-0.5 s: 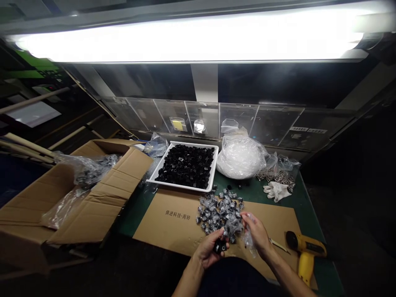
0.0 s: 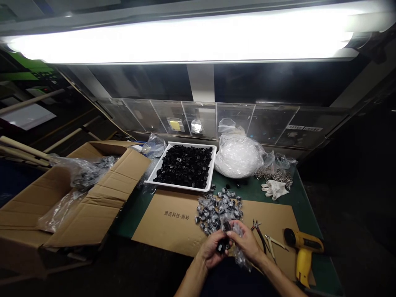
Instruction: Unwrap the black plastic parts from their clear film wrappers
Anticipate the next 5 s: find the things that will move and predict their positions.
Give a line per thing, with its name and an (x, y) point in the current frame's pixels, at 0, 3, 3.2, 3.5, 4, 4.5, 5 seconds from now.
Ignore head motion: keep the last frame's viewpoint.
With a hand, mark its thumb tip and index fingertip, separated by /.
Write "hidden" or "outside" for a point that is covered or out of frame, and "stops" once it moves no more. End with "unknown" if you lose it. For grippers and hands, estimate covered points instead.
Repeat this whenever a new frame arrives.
bunch of crumpled clear film wrappers: (242, 257) hidden (248, 246) (250, 236) (251, 222) (253, 211) (252, 216)
handful of black plastic parts: (222, 245) (233, 187) stops
left hand: (228, 231)/(229, 232) (235, 196)/(235, 188) (234, 194)/(234, 194) (229, 206)/(231, 208) (226, 189)/(224, 180) (224, 195)/(224, 195) (239, 199)/(240, 203)

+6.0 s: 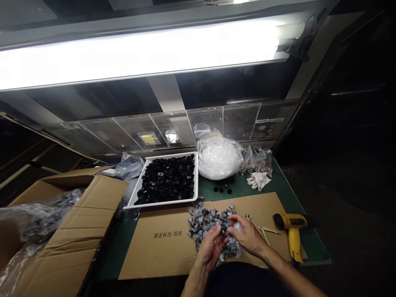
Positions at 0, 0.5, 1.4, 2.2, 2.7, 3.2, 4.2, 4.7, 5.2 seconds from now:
bunch of crumpled clear film wrappers: (236, 233) (234, 239) (233, 239) (235, 239) (233, 252) (235, 250) (236, 218) (232, 219) (237, 233)
handful of black plastic parts: (224, 229) (224, 228) (222, 231) (221, 239) (224, 232) (221, 233) (214, 244) (212, 238) (219, 229)
left hand: (221, 228)/(220, 226) (221, 231)/(218, 229) (227, 239)/(223, 226) (228, 245)/(226, 232) (228, 234)/(222, 229) (226, 237)/(225, 226) (216, 230)/(218, 234) (214, 226)/(213, 225) (221, 219)/(225, 219)
right hand: (232, 228)/(230, 222) (229, 234)/(228, 228) (230, 232)/(224, 228) (234, 221)/(234, 224) (227, 236)/(226, 228) (229, 230)/(229, 230) (233, 206)/(236, 210) (227, 205)/(228, 210) (227, 215)/(231, 223)

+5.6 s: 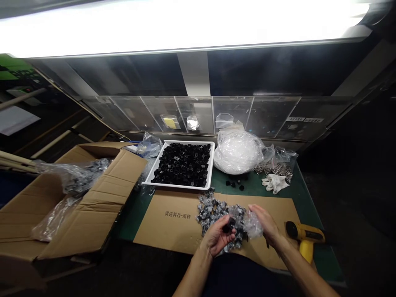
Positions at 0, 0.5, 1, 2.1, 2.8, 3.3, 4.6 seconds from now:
bunch of crumpled clear film wrappers: (252, 225) (249, 250) (248, 248) (246, 247) (244, 257) (244, 247) (246, 222)
handful of black plastic parts: (228, 227) (229, 229) (231, 229) (229, 229) (229, 232) (230, 232) (222, 246)
left hand: (229, 216)/(232, 216) (229, 220)/(233, 221) (232, 224)/(231, 221) (224, 215)/(232, 219) (227, 218)/(233, 222) (228, 221)/(233, 222) (225, 231)/(227, 238)
right hand: (249, 206)/(246, 212) (239, 225)/(232, 221) (238, 223)/(235, 225) (241, 225)/(236, 227) (238, 235)/(240, 239) (240, 228)/(238, 226) (244, 214)/(244, 208)

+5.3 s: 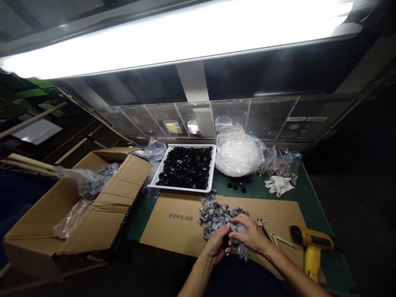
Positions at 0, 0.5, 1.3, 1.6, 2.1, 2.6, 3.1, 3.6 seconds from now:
bunch of crumpled clear film wrappers: (241, 246) (241, 256) (250, 251) (243, 264) (239, 259) (238, 257) (233, 263) (239, 255)
handful of black plastic parts: (226, 241) (223, 246) (222, 244) (222, 243) (226, 246) (220, 244) (222, 246) (222, 249)
left hand: (229, 223)/(233, 230) (226, 229)/(230, 232) (224, 231)/(226, 227) (226, 229)/(229, 227) (232, 233)/(232, 232) (222, 223)/(228, 226) (220, 222)/(230, 226) (225, 228)/(230, 230)
right hand: (234, 233)/(231, 222) (233, 234)/(231, 237) (244, 227)/(242, 227) (234, 239)/(231, 226) (232, 236)/(233, 229) (231, 237)/(228, 232) (230, 237)/(226, 237) (236, 230)/(233, 231)

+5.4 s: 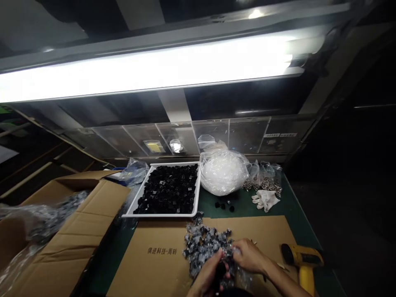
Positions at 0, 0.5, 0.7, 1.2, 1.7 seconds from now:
bunch of crumpled clear film wrappers: hidden (237, 287) (237, 281) (240, 292) outside
handful of black plastic parts: (220, 271) (217, 279) (212, 287) (209, 291) (212, 282)
left hand: (223, 249)/(227, 256) (221, 257)/(227, 264) (217, 261)/(222, 267) (213, 267)/(217, 270) (214, 262)/(213, 259)

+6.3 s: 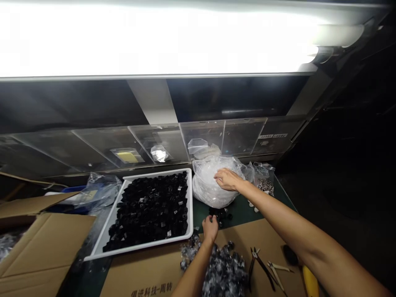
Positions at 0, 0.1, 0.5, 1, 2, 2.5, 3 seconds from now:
small clear film piece: hidden hidden (230, 193) (255, 273) outside outside outside
left hand: (211, 216)/(210, 216) (209, 225)/(207, 222) (198, 234)/(199, 227) (200, 246)/(203, 241) outside outside outside

